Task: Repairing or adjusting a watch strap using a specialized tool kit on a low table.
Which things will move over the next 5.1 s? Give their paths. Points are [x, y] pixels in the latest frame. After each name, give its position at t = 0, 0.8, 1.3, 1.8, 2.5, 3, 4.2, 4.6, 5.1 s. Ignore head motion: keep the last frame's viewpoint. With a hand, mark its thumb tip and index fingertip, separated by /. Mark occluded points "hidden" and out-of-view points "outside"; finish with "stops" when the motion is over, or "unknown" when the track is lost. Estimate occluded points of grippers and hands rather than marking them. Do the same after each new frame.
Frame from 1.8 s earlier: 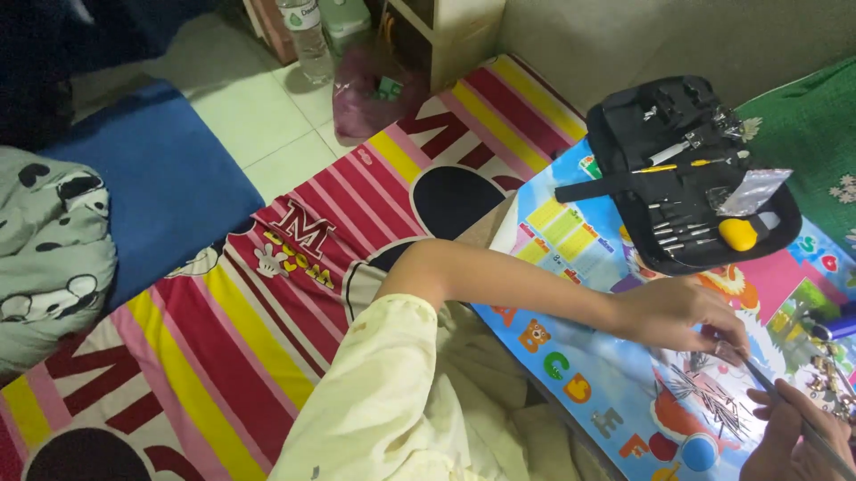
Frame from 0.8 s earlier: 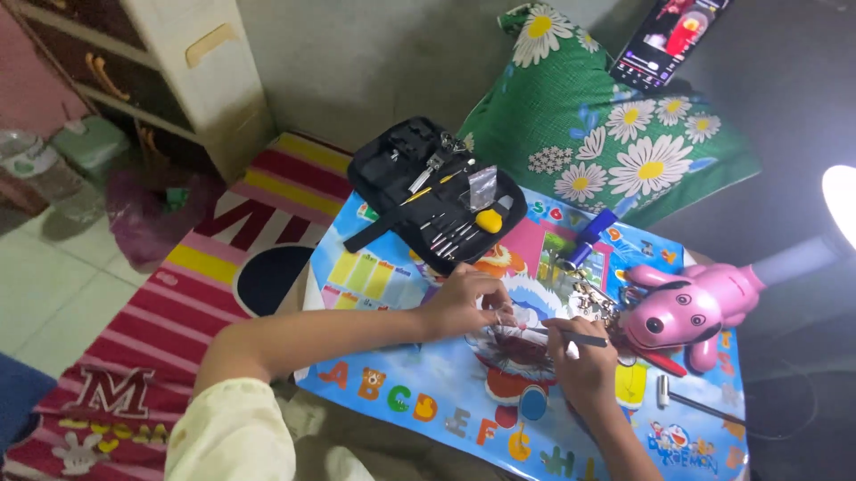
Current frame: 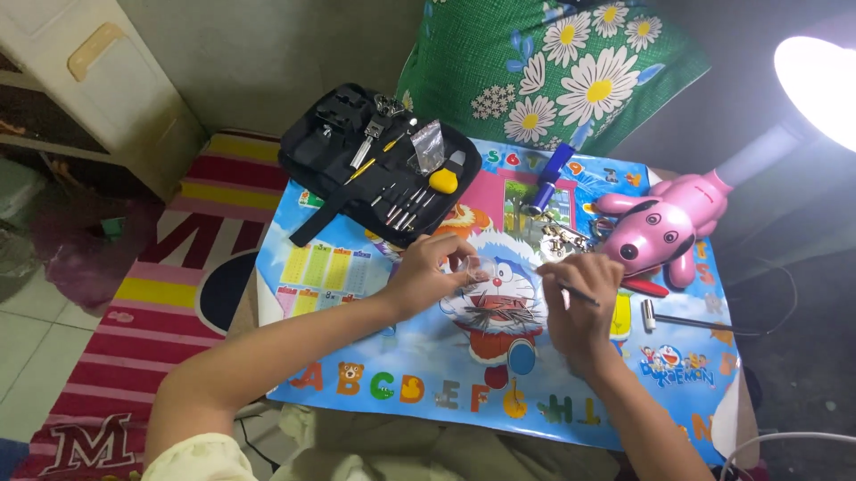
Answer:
metal tweezers: [564, 285] hidden hidden hidden hidden [446, 223] [455, 204] [682, 303] outside
right hand: [551, 266]/[542, 269] outside outside outside outside [477, 203]/[469, 196] [479, 199]/[489, 190] [705, 296]/[705, 322] outside/[829, 445]

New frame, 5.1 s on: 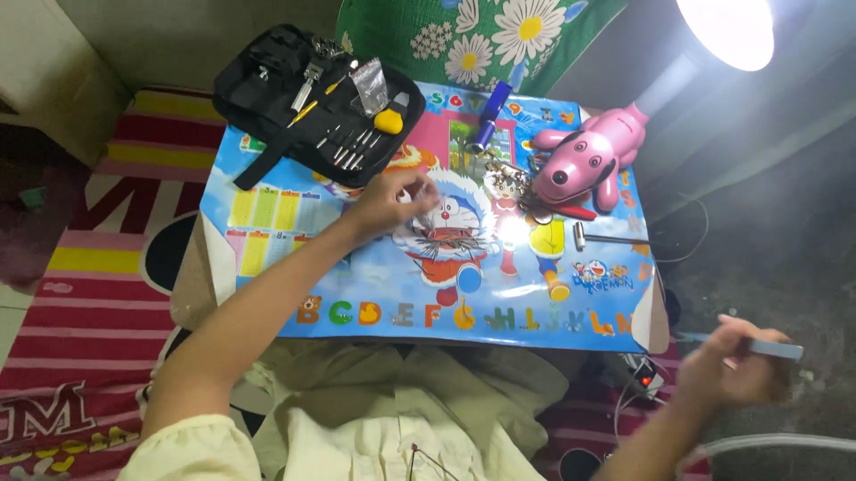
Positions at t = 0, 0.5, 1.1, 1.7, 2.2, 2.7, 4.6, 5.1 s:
metal tweezers: [742, 345] [679, 371] [619, 331] [556, 293] [546, 268] [520, 272] hidden hidden
small clear plastic container: [417, 198] [421, 197] [421, 199] [420, 199] [421, 203] [420, 203] [418, 164] [431, 198]
left hand: [437, 203]/[433, 202] [437, 203]/[433, 201] [435, 206]/[434, 204] [434, 208]/[432, 203] [439, 211]/[435, 204] [437, 211]/[435, 207] [425, 168]/[428, 169] [442, 206]/[444, 197]
right hand: [742, 330]/[722, 322] [732, 415]/[734, 409] [665, 342]/[617, 337] [557, 283]/[538, 278] [550, 256]/[529, 259] [524, 260]/[521, 269] unknown

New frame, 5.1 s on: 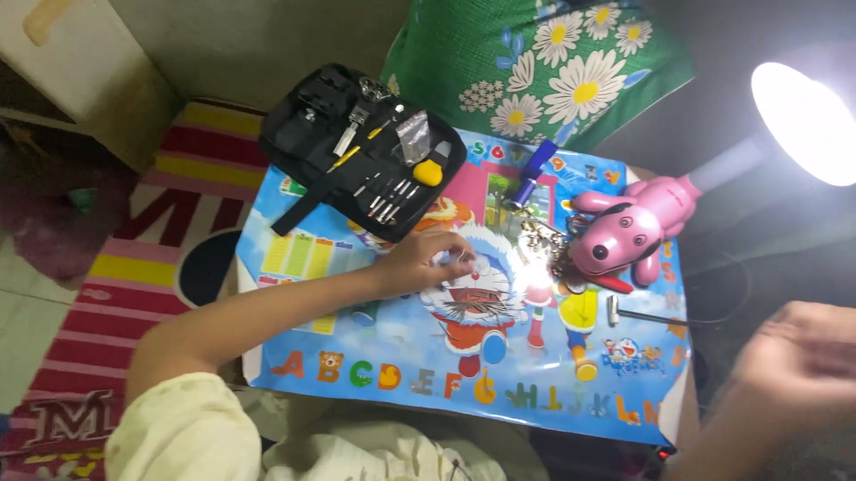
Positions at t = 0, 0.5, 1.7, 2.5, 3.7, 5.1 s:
metal tweezers: hidden [623, 253] hidden [535, 304] [528, 272] [525, 244]
small clear plastic container: [459, 259] [434, 244] [433, 248] [461, 277] [449, 252] [445, 247]
left hand: [469, 270]/[472, 258] [453, 254]/[451, 245] [449, 259]/[448, 255] [467, 284]/[461, 278] [467, 261]/[462, 255] [460, 258]/[451, 255]
right hand: [846, 343]/[808, 356] [635, 243]/[609, 242] [274, 470]/[209, 470] [520, 301]/[521, 306] [512, 264]/[514, 272] [489, 245]/[487, 253]

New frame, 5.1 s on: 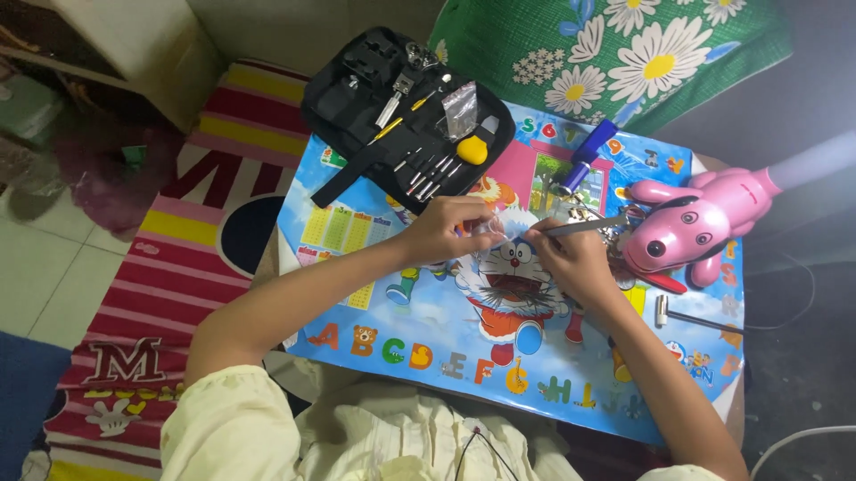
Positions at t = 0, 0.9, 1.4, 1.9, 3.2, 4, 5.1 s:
metal tweezers: [572, 228] [532, 214] [586, 221] [588, 270] [556, 265] [600, 256] [654, 315]
right hand: [533, 227]/[529, 236] [511, 232]/[518, 230] [537, 208]/[534, 212] [522, 229]/[510, 229] [521, 246]/[521, 228] [545, 231]/[524, 249] [600, 283]/[561, 306]

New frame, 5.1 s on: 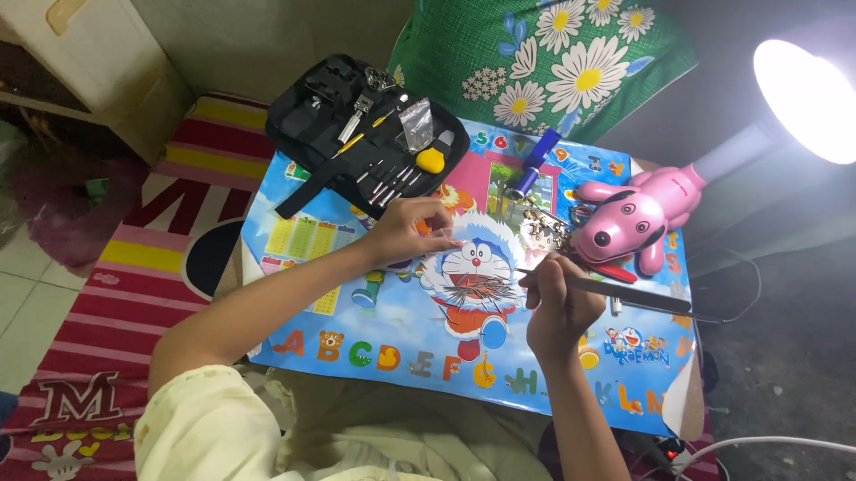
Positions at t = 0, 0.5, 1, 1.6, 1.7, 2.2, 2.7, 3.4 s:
metal tweezers: [605, 289] [648, 325] [586, 429] hidden hidden hidden [526, 195] [595, 228]
small clear plastic container: [443, 232] [441, 248] [455, 257] [460, 259] [459, 261] [444, 246] [451, 247] [449, 227]
left hand: [459, 246]/[450, 238] [448, 257]/[456, 253] [466, 282]/[471, 245] [471, 272]/[473, 253] [469, 271]/[469, 258] [460, 251]/[452, 254] [466, 255]/[467, 254] [456, 235]/[473, 221]
right hand: [554, 262]/[523, 292] [585, 293]/[554, 343] [483, 400]/[499, 426] [615, 263]/[604, 305] [645, 198]/[618, 259] [787, 266]/[702, 238] [541, 229]/[532, 285] [563, 236]/[547, 231]

